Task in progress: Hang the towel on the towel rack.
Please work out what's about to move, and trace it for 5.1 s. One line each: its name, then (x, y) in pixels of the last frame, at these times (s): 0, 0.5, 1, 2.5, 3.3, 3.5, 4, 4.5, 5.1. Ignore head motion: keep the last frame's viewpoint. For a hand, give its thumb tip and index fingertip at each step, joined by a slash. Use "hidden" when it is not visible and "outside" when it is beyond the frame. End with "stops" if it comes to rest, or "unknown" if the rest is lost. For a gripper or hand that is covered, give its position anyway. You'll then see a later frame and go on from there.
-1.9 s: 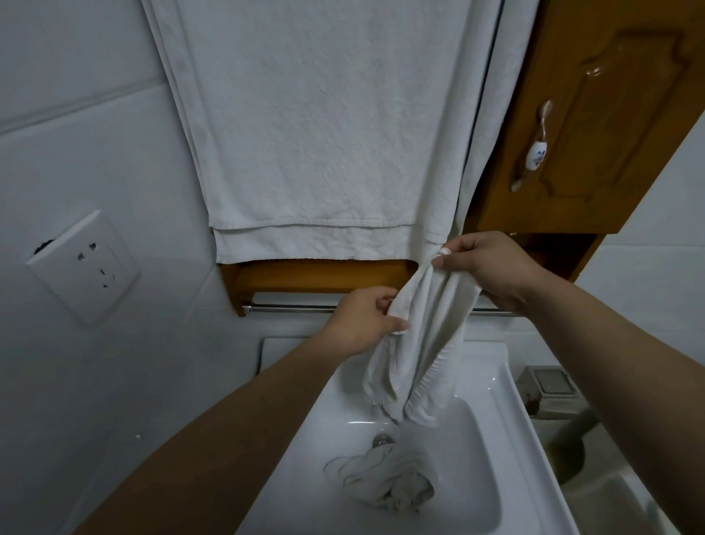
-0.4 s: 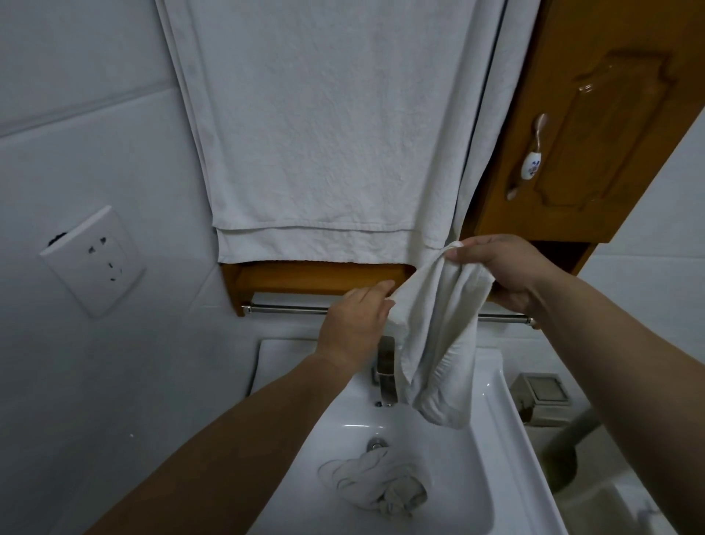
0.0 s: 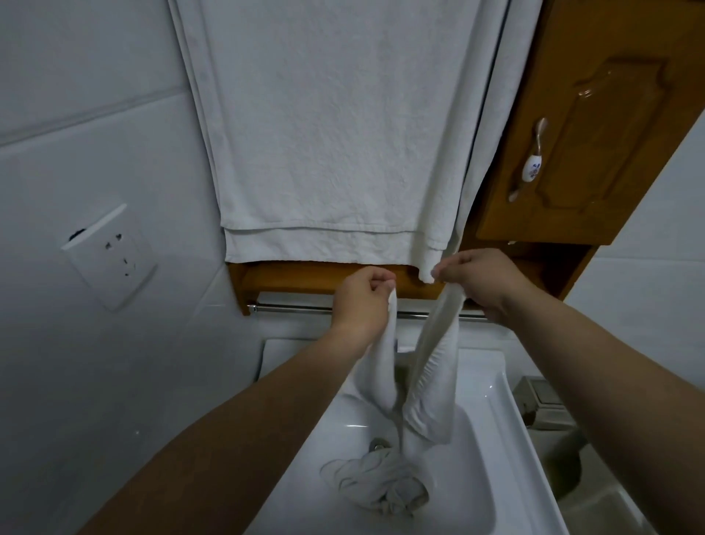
small white hand towel: (419, 370) (386, 367) (387, 366) (389, 346) (386, 353) (388, 355) (397, 361) (376, 340) (375, 326)
left hand: (387, 277)/(394, 275) (394, 277)/(392, 272) (393, 279)/(392, 268) (402, 273)/(406, 273) (395, 276)/(403, 281) (395, 275)/(404, 281) (402, 284)/(405, 274) (376, 249)/(383, 249) (361, 221)/(375, 222)
right hand: (434, 271)/(433, 272) (413, 296)/(391, 279) (390, 292)/(387, 275) (406, 270)/(408, 266) (398, 284)/(401, 274) (399, 286)/(404, 268) (394, 272)/(402, 275) (397, 311)/(404, 308) (433, 379)/(429, 367)

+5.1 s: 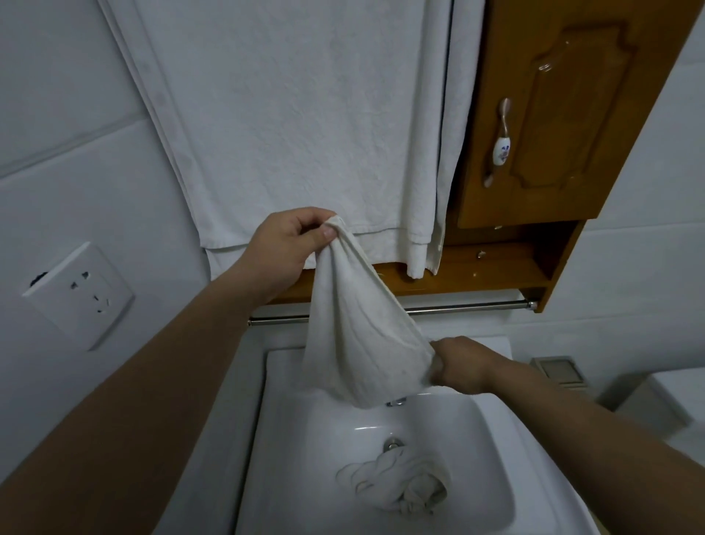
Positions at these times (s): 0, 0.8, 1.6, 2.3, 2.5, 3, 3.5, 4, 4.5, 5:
small white hand towel: (361, 331) (385, 325) (390, 387) (392, 342) (410, 352) (416, 320) (423, 332) (386, 357) (397, 403) (374, 381)
left hand: (331, 227)/(343, 227) (306, 231)/(316, 228) (401, 268)/(372, 246) (388, 296)/(390, 309) (380, 317)/(388, 315) (361, 348)/(368, 346) (352, 341)/(354, 341) (361, 307)/(352, 314) (378, 325)/(372, 316) (382, 328)/(360, 289)
right hand: (429, 377)/(425, 365) (478, 308)/(477, 312) (386, 271)/(381, 266) (409, 223)/(403, 227) (419, 210)/(411, 212) (446, 192)/(437, 195) (467, 190)/(457, 197) (394, 273)/(382, 266) (362, 321)/(357, 325) (370, 308)/(365, 316)

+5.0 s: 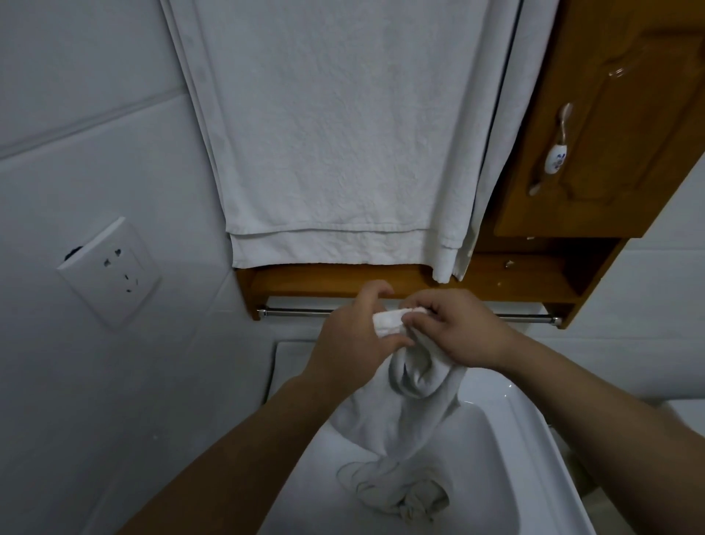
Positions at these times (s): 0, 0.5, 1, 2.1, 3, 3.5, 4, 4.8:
small white hand towel: (403, 388) (413, 372) (398, 402) (407, 385) (416, 393) (407, 391) (413, 385) (401, 337)
left hand: (415, 334)/(394, 291) (386, 317)/(385, 304) (392, 313)/(391, 307) (393, 313)/(414, 317) (386, 317)/(399, 317) (393, 323)/(397, 310) (380, 315)/(403, 313) (295, 284)/(303, 290)
right hand: (404, 312)/(397, 320) (417, 304)/(407, 301) (402, 321)/(390, 309) (420, 316)/(408, 308) (400, 324)/(396, 322) (400, 315)/(405, 313) (385, 317)/(390, 307) (498, 277)/(494, 275)

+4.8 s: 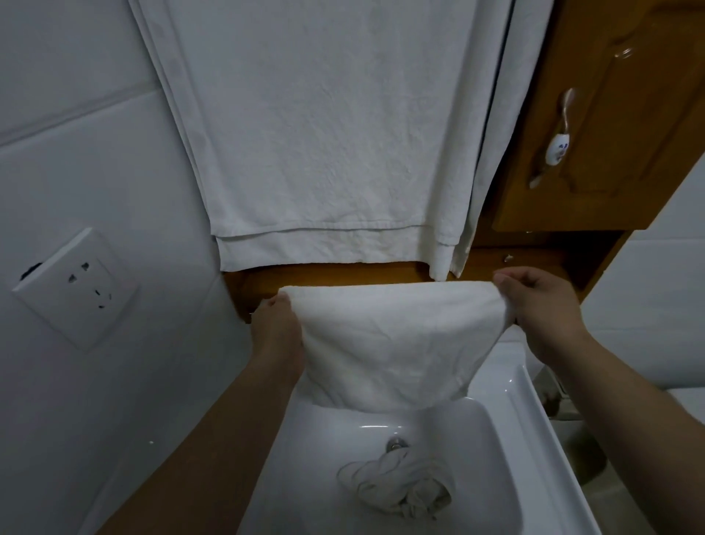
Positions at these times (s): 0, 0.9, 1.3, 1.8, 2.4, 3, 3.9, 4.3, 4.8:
small white hand towel: (397, 342) (404, 374) (404, 371) (401, 389) (418, 380) (405, 379) (411, 356) (428, 330) (442, 323)
left hand: (284, 289)/(293, 294) (395, 276)/(400, 277) (391, 276)/(402, 277) (397, 278)/(409, 278) (404, 287)/(421, 286) (403, 287)/(416, 292) (376, 278)/(380, 288) (392, 239)/(386, 250) (416, 217)/(418, 221)
right hand: (497, 276)/(493, 274) (428, 291)/(413, 280) (402, 295)/(399, 283) (407, 281)/(415, 287) (418, 288)/(413, 292) (406, 305)/(409, 297) (439, 292)/(441, 280) (452, 238)/(454, 233) (471, 224)/(470, 215)

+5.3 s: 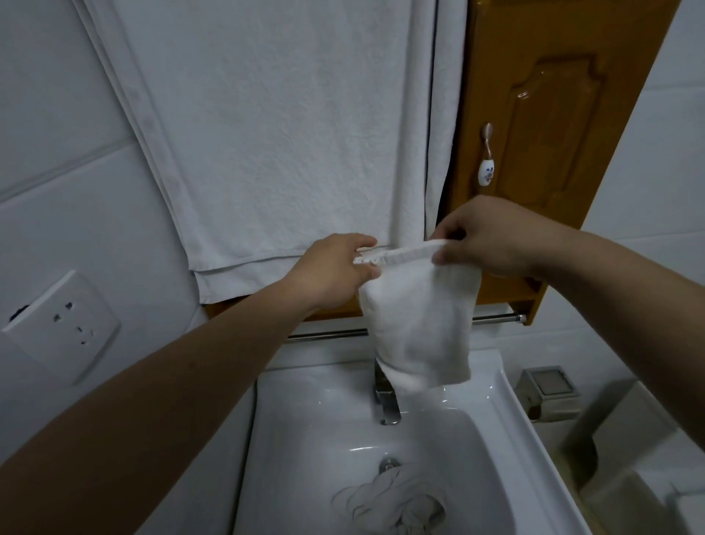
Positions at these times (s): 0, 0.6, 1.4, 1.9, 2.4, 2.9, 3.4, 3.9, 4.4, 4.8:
small white hand towel: (420, 320) (446, 360) (469, 388) (492, 373) (491, 358) (474, 346) (472, 347) (468, 351) (470, 349) (464, 351)
left hand: (382, 266)/(380, 242) (410, 267)/(411, 281) (456, 318)/(457, 318) (474, 342)/(470, 354) (463, 313)/(462, 308) (447, 331)/(445, 336) (446, 310)/(425, 318) (416, 311)/(410, 334) (434, 330)/(408, 332) (435, 335)/(422, 310)
right hand: (432, 251)/(426, 249) (465, 270)/(464, 273) (509, 311)/(509, 308) (532, 334)/(525, 333) (517, 316)/(510, 313) (482, 323)/(483, 307) (478, 310)/(483, 324) (465, 317)/(470, 317) (447, 306)/(466, 325) (458, 323)/(468, 319)

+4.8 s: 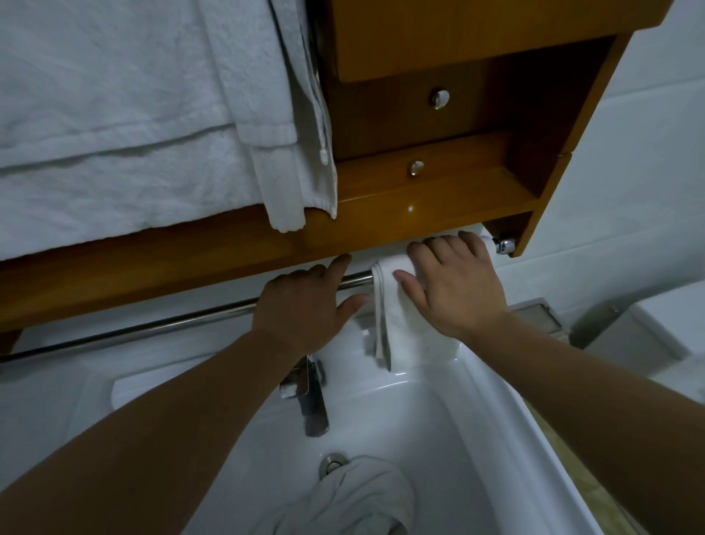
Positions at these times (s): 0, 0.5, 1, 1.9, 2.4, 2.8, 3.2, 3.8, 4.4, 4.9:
small white hand towel: (416, 314) (430, 323) (425, 312) (426, 330) (441, 311) (439, 286) (430, 321) (436, 316) (437, 295) (437, 295)
left hand: (366, 296)/(344, 254) (353, 284)/(328, 286) (354, 284)/(329, 287) (355, 283)/(328, 290) (356, 283)/(328, 289) (356, 285)/(328, 289) (357, 283)/(328, 290) (352, 288)/(335, 281) (277, 468)/(281, 442) outside/(264, 502)
right hand: (403, 269)/(422, 257) (398, 239)/(426, 264) (381, 252)/(422, 272) (392, 260)/(420, 259) (398, 245)/(420, 261) (360, 261)/(398, 280) (401, 248)/(432, 264) (417, 239)/(443, 260) (391, 408)/(395, 392) (364, 500)/(352, 471)

